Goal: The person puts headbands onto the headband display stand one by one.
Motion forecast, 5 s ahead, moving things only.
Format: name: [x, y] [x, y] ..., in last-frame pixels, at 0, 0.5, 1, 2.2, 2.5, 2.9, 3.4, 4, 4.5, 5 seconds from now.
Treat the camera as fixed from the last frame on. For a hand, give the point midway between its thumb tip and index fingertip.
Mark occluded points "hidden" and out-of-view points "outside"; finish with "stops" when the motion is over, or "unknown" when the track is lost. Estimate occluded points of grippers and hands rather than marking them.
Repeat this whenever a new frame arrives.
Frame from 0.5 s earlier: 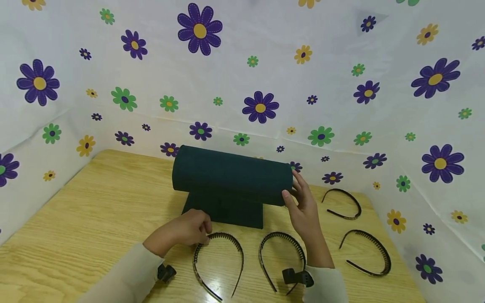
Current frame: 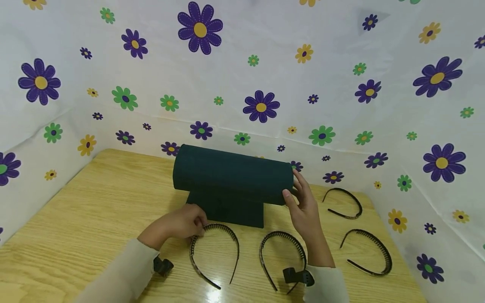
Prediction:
rose-gold glitter headband: [214, 251] [208, 238] [198, 220] [164, 171] [162, 168] [163, 166] [166, 164] [170, 162] [173, 161] [179, 161]
left hand: [208, 229] [202, 217] [189, 204] [163, 168] [163, 165] [165, 160] [170, 159] [172, 158] [175, 156] [183, 160]

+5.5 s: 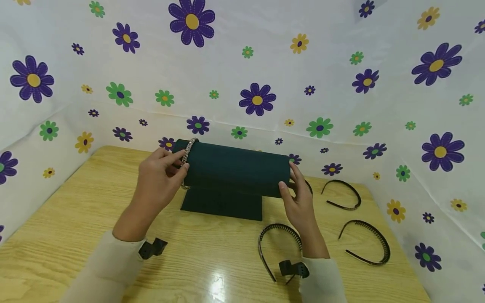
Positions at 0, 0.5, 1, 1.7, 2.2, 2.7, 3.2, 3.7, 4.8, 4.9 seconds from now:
rose-gold glitter headband: [186, 157] [193, 158] [202, 159] [208, 160] [208, 160] [207, 164] stops
silver glitter headband: [280, 249] [280, 249] [280, 249] [280, 249] [280, 249] [280, 249] [280, 249] [280, 251] [248, 243] [242, 242]
left hand: [189, 159] [197, 161] [205, 164] [212, 165] [211, 164] [244, 198] [265, 223] [263, 233] [235, 223] [231, 221]

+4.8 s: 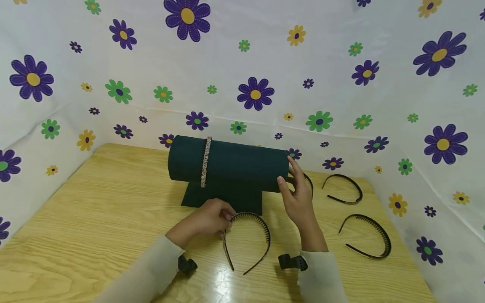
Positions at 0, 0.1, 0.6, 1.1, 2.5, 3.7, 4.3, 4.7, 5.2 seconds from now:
silver glitter headband: [247, 238] [241, 237] [220, 220] [192, 200] [159, 157] [168, 155] [178, 155] [189, 156] [196, 157]
left hand: [235, 219] [231, 217] [207, 205] [180, 189] [161, 156] [170, 155] [183, 160] [192, 165] [198, 169]

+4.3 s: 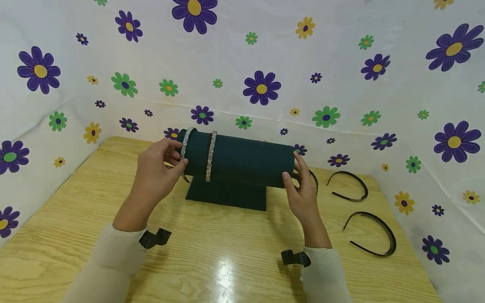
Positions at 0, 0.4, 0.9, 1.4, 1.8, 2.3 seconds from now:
silver glitter headband: [183, 150] [194, 150] [201, 152] stops
left hand: [188, 154] [197, 159] [203, 164] [197, 158] [188, 130] [189, 134]

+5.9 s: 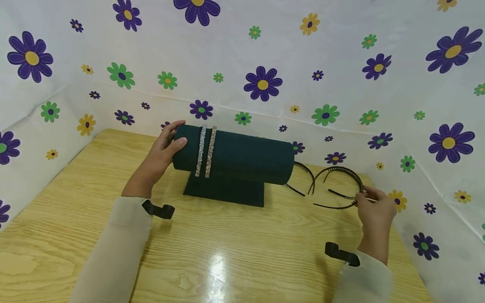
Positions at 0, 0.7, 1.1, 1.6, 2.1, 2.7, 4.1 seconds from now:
dark glitter headband: [341, 188] [315, 174] [307, 172] [304, 168] [302, 162] [298, 162] [280, 158]
right hand: [359, 189] [330, 173] [320, 170] [311, 166] [305, 163] [300, 163] [277, 163]

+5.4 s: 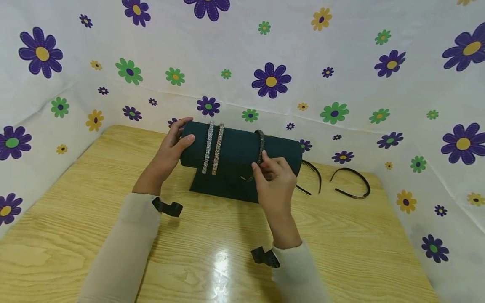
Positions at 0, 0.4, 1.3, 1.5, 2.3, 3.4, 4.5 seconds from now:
dark glitter headband: [261, 153] [253, 152] [245, 152] stops
right hand: [258, 157] [251, 157] [244, 156] [247, 157] [318, 157] [298, 179] [289, 185]

